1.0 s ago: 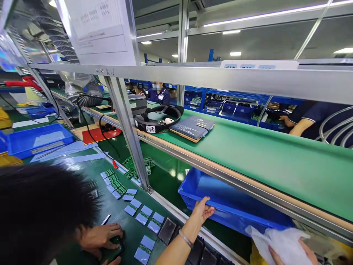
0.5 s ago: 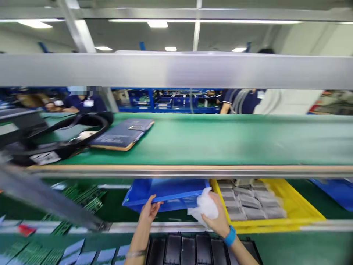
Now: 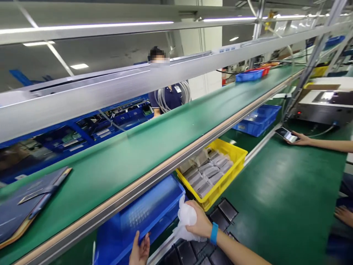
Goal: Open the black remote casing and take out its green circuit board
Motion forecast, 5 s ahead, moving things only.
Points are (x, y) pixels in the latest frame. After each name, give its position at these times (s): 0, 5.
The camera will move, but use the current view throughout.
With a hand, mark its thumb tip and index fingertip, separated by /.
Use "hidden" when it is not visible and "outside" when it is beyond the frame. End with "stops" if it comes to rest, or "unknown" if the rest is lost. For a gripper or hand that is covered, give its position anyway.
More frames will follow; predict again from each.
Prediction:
empty blue plastic bin: (141, 219) (153, 217)
left hand: (144, 234)/(146, 232) (237, 218)/(247, 210)

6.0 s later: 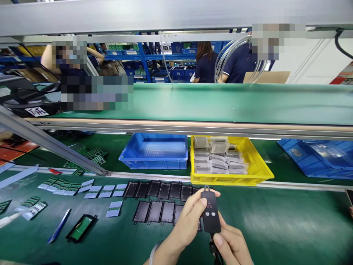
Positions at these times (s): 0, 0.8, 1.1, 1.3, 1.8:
left hand: (208, 196)/(220, 196) (207, 205)/(214, 194) (210, 211)/(212, 193) (210, 211)/(212, 194) (202, 206)/(216, 199)
right hand: (215, 235)/(212, 250) (225, 208)/(220, 206) (226, 210)/(222, 209) (224, 209)/(219, 209) (222, 211)/(221, 211)

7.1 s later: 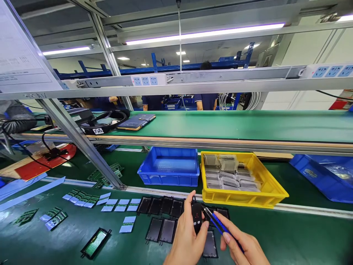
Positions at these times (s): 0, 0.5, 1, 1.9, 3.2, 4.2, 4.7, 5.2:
black remote casing with green circuit board: (197, 216) (198, 218) (197, 221) (201, 228) (205, 223) (208, 225) (209, 228) (208, 224)
blue utility knife: (221, 226) (220, 226) (221, 226) (224, 230) (257, 233) (266, 245) stops
left hand: (205, 220)/(193, 192) (205, 224)/(195, 195) (214, 229)/(199, 197) (199, 207)/(208, 211) (210, 202)/(209, 207) (200, 207)/(208, 204) (203, 209)/(213, 211) (203, 210)/(207, 202)
right hand: (224, 232)/(212, 213) (224, 232)/(211, 213) (226, 230)/(210, 215) (234, 243)/(219, 219) (255, 222)/(256, 227) (215, 217)/(209, 217) (218, 211)/(214, 218) (216, 212)/(213, 214)

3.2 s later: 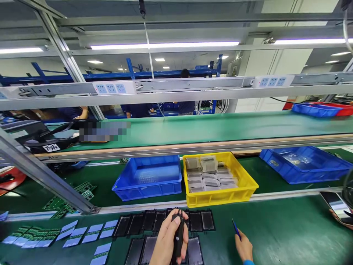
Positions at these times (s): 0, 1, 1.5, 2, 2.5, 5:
black remote casing with green circuit board: (179, 236) (181, 237) (183, 241) (181, 236) (181, 231) (172, 231)
blue utility knife: (237, 230) (234, 239) stops
left hand: (182, 212)/(184, 217) (173, 219)/(184, 213) (175, 222)/(189, 220) (175, 222)/(184, 211) (177, 220)/(183, 211) (166, 211)/(179, 211)
right hand: (234, 219)/(236, 223) (188, 227)/(182, 228) (190, 220)/(187, 228) (188, 221)/(186, 225) (186, 216)/(185, 216) unknown

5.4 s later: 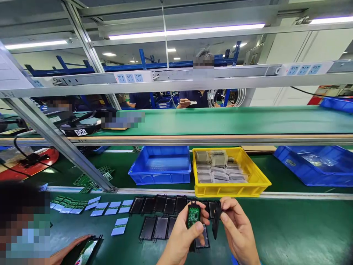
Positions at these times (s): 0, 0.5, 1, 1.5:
black remote casing with green circuit board: (194, 217) (196, 221) (192, 223) (194, 230)
black remote cover with buttons: (217, 219) (208, 229) (207, 236) (207, 240)
left hand: (203, 222)/(204, 207) (205, 226)/(211, 222) (199, 225)/(209, 220) (202, 240)/(214, 228)
right hand: (223, 211)/(223, 211) (218, 231)/(216, 238) (220, 261)/(218, 259) (221, 248)/(220, 255)

